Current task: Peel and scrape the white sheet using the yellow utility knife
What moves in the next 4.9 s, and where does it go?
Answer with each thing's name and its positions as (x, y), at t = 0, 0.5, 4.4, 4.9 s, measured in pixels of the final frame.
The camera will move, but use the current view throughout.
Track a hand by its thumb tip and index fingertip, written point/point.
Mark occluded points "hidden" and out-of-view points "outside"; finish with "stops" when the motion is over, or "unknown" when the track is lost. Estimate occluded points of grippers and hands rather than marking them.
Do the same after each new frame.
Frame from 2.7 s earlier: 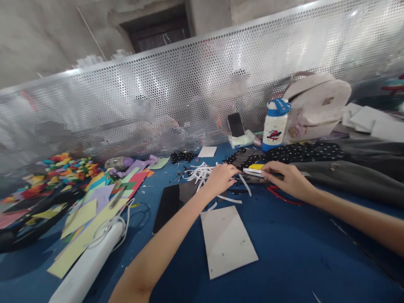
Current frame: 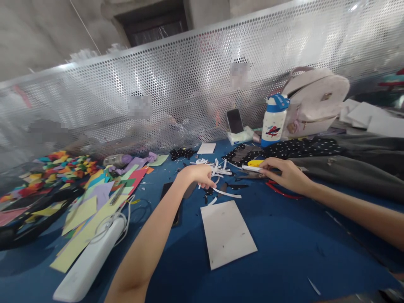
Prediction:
left hand: (215, 187)/(214, 184) (209, 178)/(208, 175) unknown

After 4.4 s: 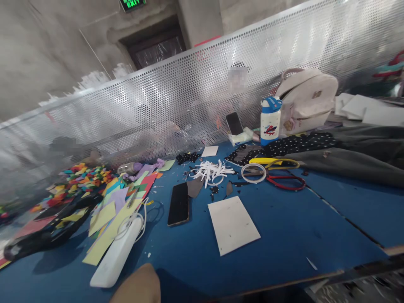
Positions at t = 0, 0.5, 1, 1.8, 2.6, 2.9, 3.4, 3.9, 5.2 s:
yellow utility knife: (263, 161) (263, 161) (263, 161) (262, 159) (249, 155) (264, 157) (270, 171) (268, 173) (271, 175)
white rectangular sheet: (233, 224) (233, 224) (233, 224) (233, 224) (233, 224) (233, 224) (233, 224) (244, 214) (246, 207)

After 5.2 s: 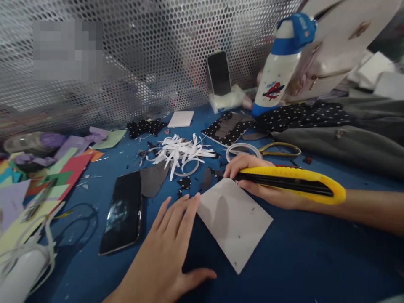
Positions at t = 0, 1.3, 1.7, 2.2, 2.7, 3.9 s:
yellow utility knife: (287, 181) (294, 154) (253, 153) (244, 171) (248, 169) (260, 166)
white rectangular sheet: (232, 221) (248, 239) stops
left hand: (219, 273)/(204, 197) (223, 255)/(243, 184) (223, 257)/(245, 185) (221, 254)/(244, 190) (222, 253)/(245, 189) (224, 250)/(244, 185)
right hand: (236, 184)/(233, 179) (250, 156)/(250, 148) (245, 174)/(240, 157) (232, 200)/(234, 185) (232, 203)/(232, 186) (230, 211)/(234, 202)

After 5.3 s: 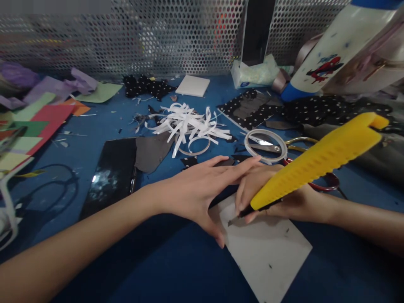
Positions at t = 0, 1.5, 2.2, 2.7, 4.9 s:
yellow utility knife: (311, 165) (305, 170) (288, 162) (288, 160) hidden
left hand: (230, 252)/(264, 156) (230, 249)/(264, 162) (230, 249)/(270, 175) (230, 246)/(267, 182) (233, 249)/(264, 170)
right hand: (246, 228)/(243, 213) (250, 212)/(254, 204) (243, 197)/(252, 198) (245, 193)/(249, 195) unknown

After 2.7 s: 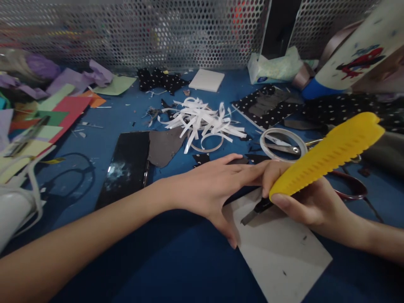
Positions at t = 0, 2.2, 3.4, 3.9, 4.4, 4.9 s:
yellow utility knife: (319, 162) hidden (343, 251) (337, 229) (334, 226) (350, 230)
left hand: (243, 247)/(286, 184) (247, 251)/(284, 171) (248, 249)/(287, 174) (250, 246)/(284, 168) (248, 243)/(285, 172) (248, 241)/(283, 181)

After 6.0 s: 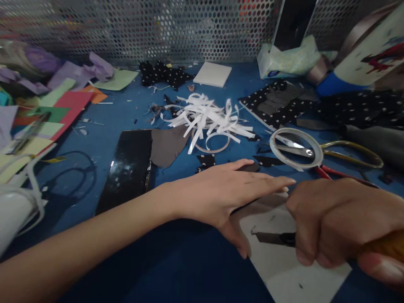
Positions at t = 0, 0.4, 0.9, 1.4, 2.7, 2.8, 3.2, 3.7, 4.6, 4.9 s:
yellow utility knife: (376, 244) (372, 238) (382, 197) outside (350, 162) (322, 167) (302, 159) (398, 171) (308, 168) (266, 162)
left hand: (260, 248)/(302, 182) (256, 247)/(302, 185) (259, 257)/(301, 185) (263, 268)/(302, 193) (250, 266)/(300, 190) (251, 267)/(299, 191) (255, 272)/(302, 199) (259, 276)/(305, 208) (262, 287)/(272, 227) (268, 287)/(255, 231)

